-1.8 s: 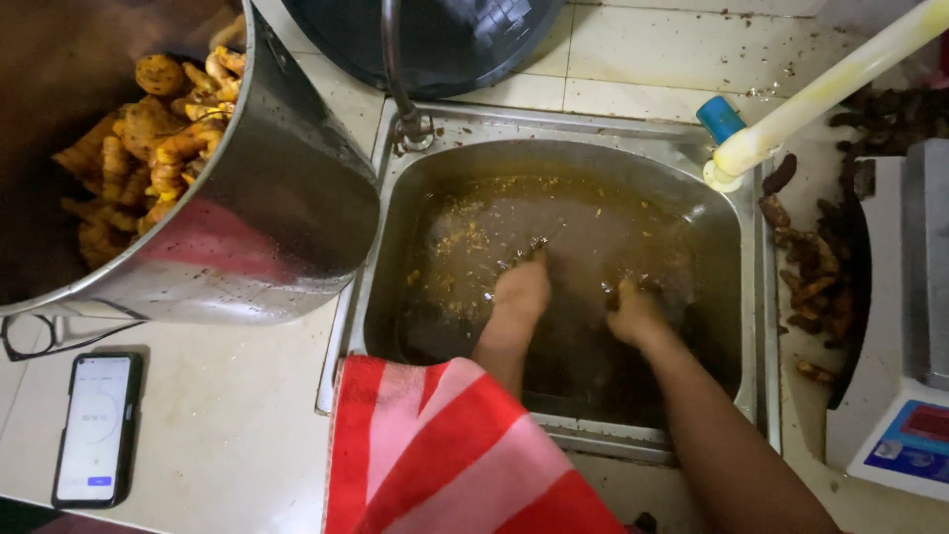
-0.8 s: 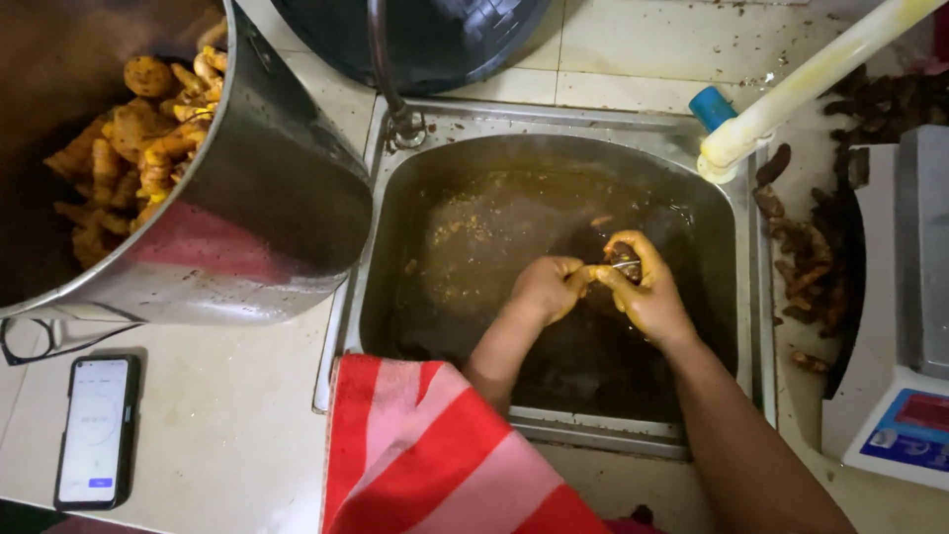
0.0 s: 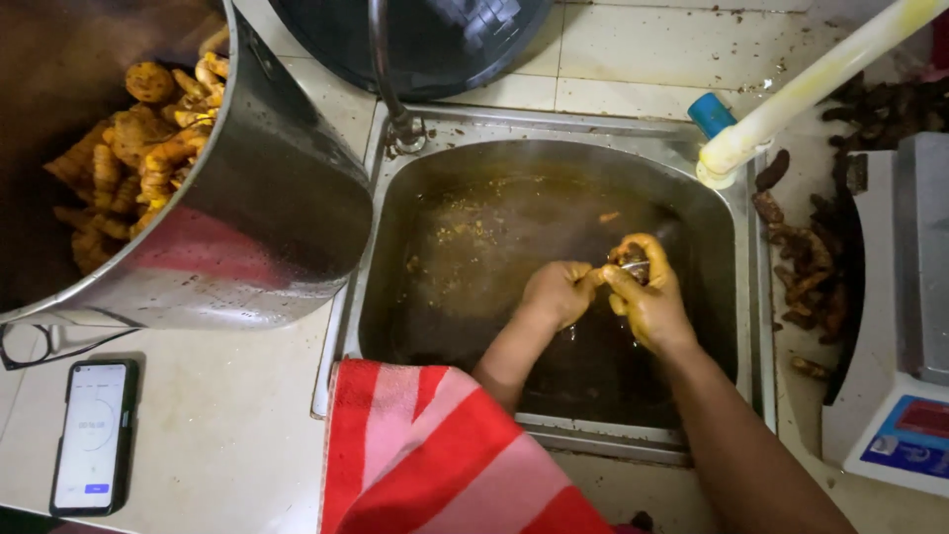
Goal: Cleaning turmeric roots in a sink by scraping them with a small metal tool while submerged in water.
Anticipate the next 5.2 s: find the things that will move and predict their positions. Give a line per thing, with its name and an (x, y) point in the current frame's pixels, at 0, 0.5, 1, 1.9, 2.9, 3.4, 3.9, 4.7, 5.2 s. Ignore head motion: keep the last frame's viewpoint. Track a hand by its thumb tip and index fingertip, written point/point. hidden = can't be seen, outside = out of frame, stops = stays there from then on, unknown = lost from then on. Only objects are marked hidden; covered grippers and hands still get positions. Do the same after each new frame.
small metal knife: (627, 266) (568, 217) (607, 247) (595, 243) (619, 262) (612, 262) (624, 262) (567, 251) (599, 261)
dark knobby turmeric root: (632, 261) (625, 272) (625, 265) (616, 258) (632, 260) (630, 254) (639, 255) (621, 258) (611, 261)
left hand: (598, 276)/(594, 294) (550, 264)/(553, 237) (571, 255)/(576, 251) (573, 262)/(582, 261) (597, 273)/(588, 294) (599, 270)/(589, 298) (604, 271)/(595, 299) (548, 280)/(547, 274) (575, 264)/(570, 273)
right hand: (607, 269)/(623, 247) (611, 284)/(622, 255) (644, 240)/(614, 239) (608, 272)/(614, 237) (611, 262)/(621, 253) (610, 261)/(626, 245) (616, 261)/(631, 241) (609, 320)/(616, 290) (602, 283)/(602, 241)

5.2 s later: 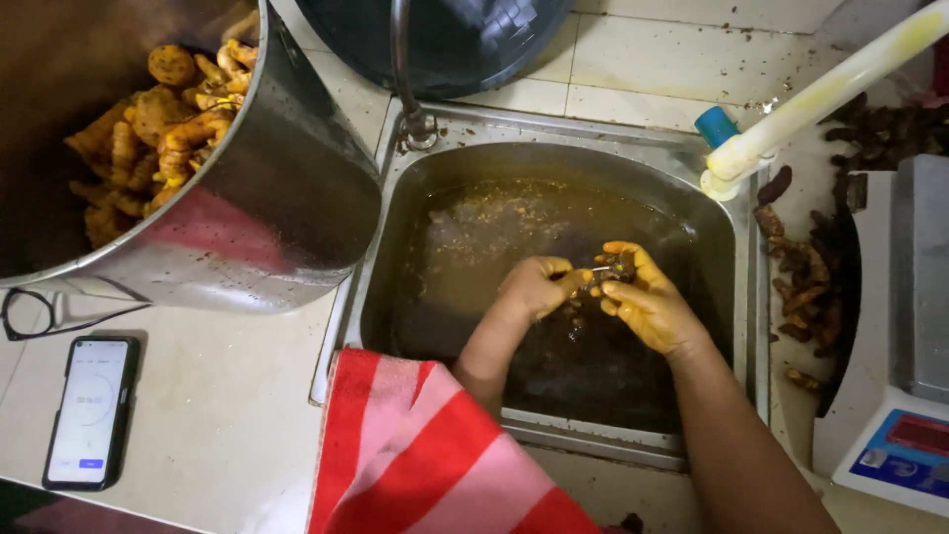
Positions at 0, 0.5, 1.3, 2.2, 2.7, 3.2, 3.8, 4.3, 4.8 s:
small metal knife: (603, 268) (604, 266) (606, 263) (604, 258) (603, 255) (598, 259) (616, 279) (626, 272) (626, 287)
dark knobby turmeric root: (615, 268) (619, 275) (626, 268) (639, 270) (617, 273) (607, 285) (619, 263) stops
left hand: (580, 270)/(575, 279) (597, 285)/(599, 288) (593, 270)/(600, 274) (606, 279)/(614, 284) (588, 269)/(584, 269) (584, 277)/(590, 273) (589, 292)/(593, 284) (599, 281)/(607, 280) (599, 296)/(604, 292)
right hand: (606, 290)/(608, 249) (604, 280)/(610, 267) (643, 272)/(638, 245) (616, 265)/(634, 262) (616, 257)/(622, 251) (616, 276)/(605, 265) (595, 290)/(609, 238) (605, 272)/(618, 245) (598, 284)/(610, 249)

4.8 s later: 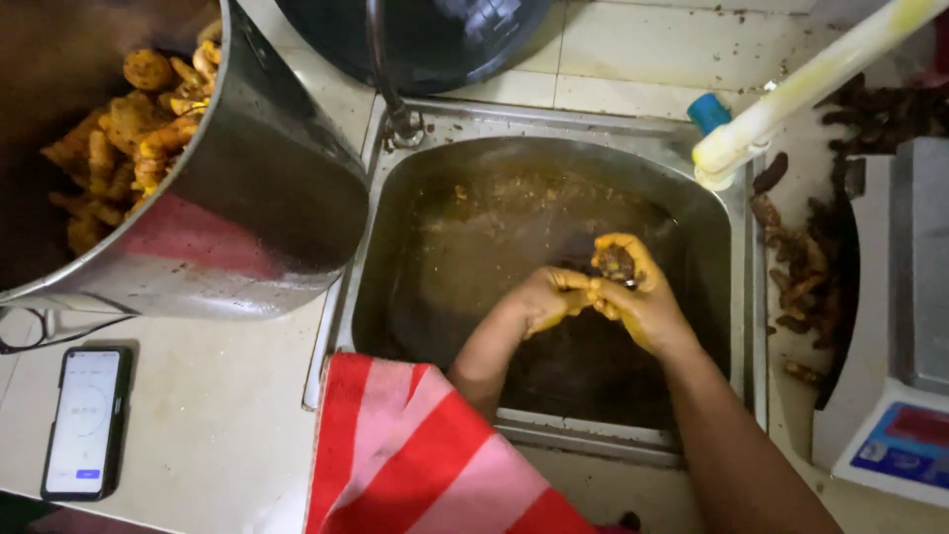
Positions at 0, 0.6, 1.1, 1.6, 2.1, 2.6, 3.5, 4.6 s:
small metal knife: (621, 283) (619, 279) (614, 245) (602, 243) hidden hidden hidden hidden
dark knobby turmeric root: (615, 264) (612, 271) (618, 267) (590, 305) (595, 284) hidden hidden hidden
handful of turmeric roots: hidden hidden hidden hidden hidden hidden (578, 295) (587, 268)
left hand: (595, 293)/(600, 289) (593, 287)/(598, 289) (589, 263)/(595, 267) (574, 276)/(579, 274) (539, 307)/(535, 278) (527, 281)/(524, 260) (574, 280)/(549, 292) (515, 270)/(515, 260)
right hand: (593, 282)/(604, 246) (590, 287)/(598, 254) (596, 262)/(612, 252) (580, 288)/(578, 281) (608, 261)/(589, 267) (589, 294)/(605, 289) (604, 261)/(584, 285) (617, 236)/(603, 240)

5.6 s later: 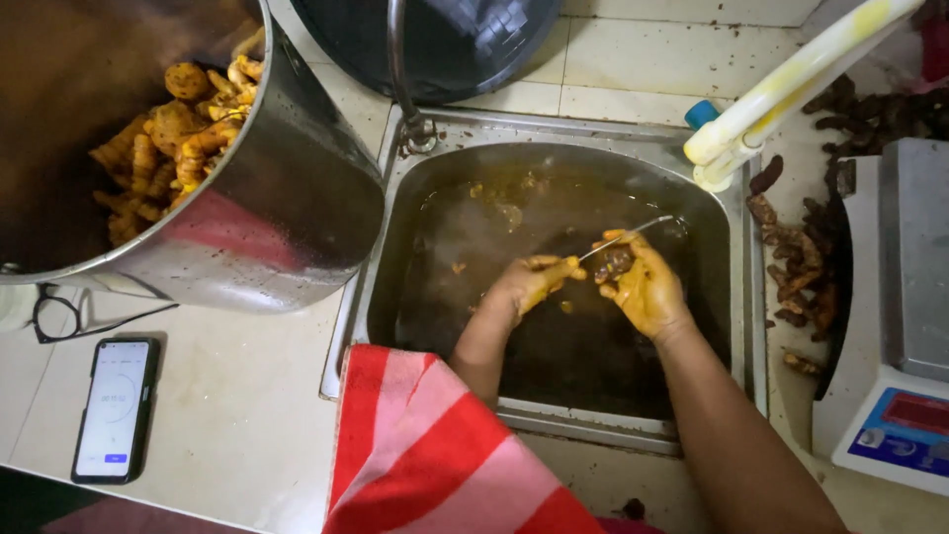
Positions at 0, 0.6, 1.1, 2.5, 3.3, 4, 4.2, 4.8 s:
small metal knife: (608, 245) (564, 218) (608, 272) (622, 267) hidden hidden (597, 231) (615, 260)
dark round-ended turmeric root: (612, 264) (620, 259) (625, 255) (637, 263) (647, 262) (599, 290) (608, 272) (619, 254)
left hand: (580, 264)/(575, 265) (569, 235)/(582, 222) (594, 286)/(602, 286) (601, 281)/(612, 286) (609, 280)/(620, 288) (568, 287)/(578, 267) (573, 253)/(580, 256) (594, 268)/(591, 286)
right hand: (635, 244)/(608, 234) (641, 241)/(615, 221) (600, 281)/(618, 240) (603, 265)/(624, 255) (609, 265)/(630, 258) (587, 298)/(605, 280) (628, 243)/(601, 247) (641, 245)/(610, 220)

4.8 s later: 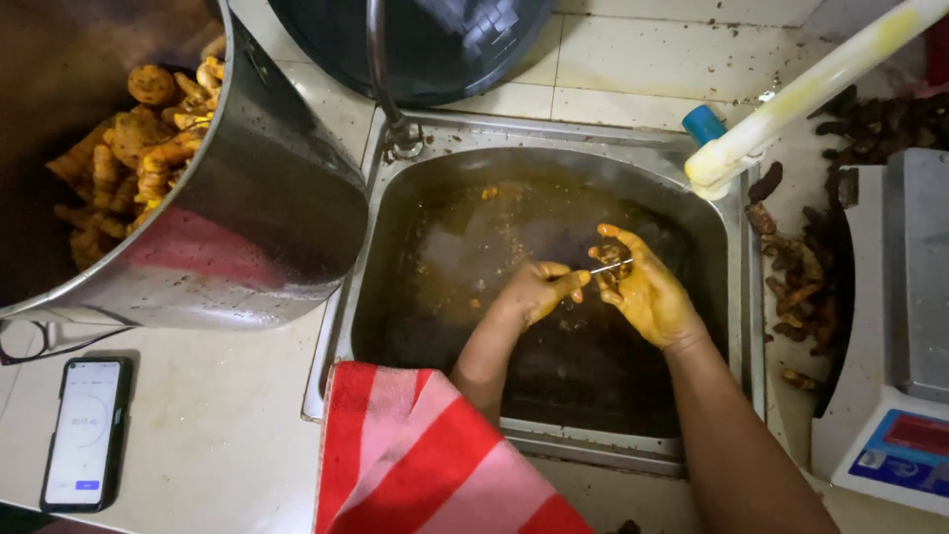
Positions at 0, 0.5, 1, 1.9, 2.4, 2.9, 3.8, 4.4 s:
dark round-ended turmeric root: (612, 263) (616, 270) (615, 280) (613, 288) (608, 279) (603, 268) (610, 274) (618, 288)
left hand: (587, 276)/(584, 294) (608, 283)/(604, 308) (597, 275)/(596, 297) (611, 294)/(604, 316) (560, 307)/(558, 294) (588, 272)/(584, 296) (603, 275)/(607, 295) (613, 280)/(613, 300)
right hand: (636, 254)/(604, 226) (640, 241)/(605, 243) (632, 247)/(599, 254) (624, 252)/(595, 269) (580, 303)/(591, 300) (625, 250)/(591, 230) (627, 244)/(605, 241) (633, 244)/(602, 267)

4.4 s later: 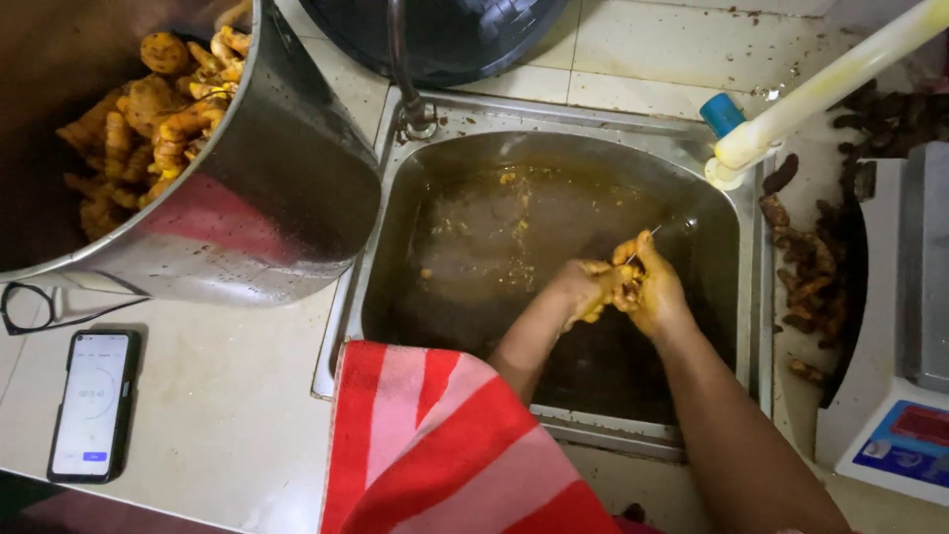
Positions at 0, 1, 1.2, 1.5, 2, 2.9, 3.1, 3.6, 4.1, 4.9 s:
small metal knife: (635, 254) (574, 223) (603, 247) (612, 265) (624, 257) (631, 264) (632, 260) (640, 255) (623, 246) (616, 258)
dark round-ended turmeric root: (629, 279) (625, 248) (628, 244) (635, 249) (644, 253) (644, 257) (647, 253) (656, 245) (645, 251) (630, 243)
left hand: (624, 271)/(623, 291) (568, 243)/(580, 235) (587, 258)/(595, 257) (598, 272)/(603, 272) (604, 269)/(613, 257) (612, 268)/(615, 281) (614, 263)/(619, 275) (616, 268)/(622, 267) (607, 258)/(616, 255) (597, 268)/(604, 270)
right hand: (645, 235)/(613, 257) (636, 256)/(630, 227) (620, 265)/(628, 224) (607, 266)/(625, 230) (609, 258)/(634, 246) (611, 265)/(628, 247) (613, 259)/(634, 245) (619, 255)/(645, 235) (613, 248)/(629, 238) (637, 259)/(629, 219)

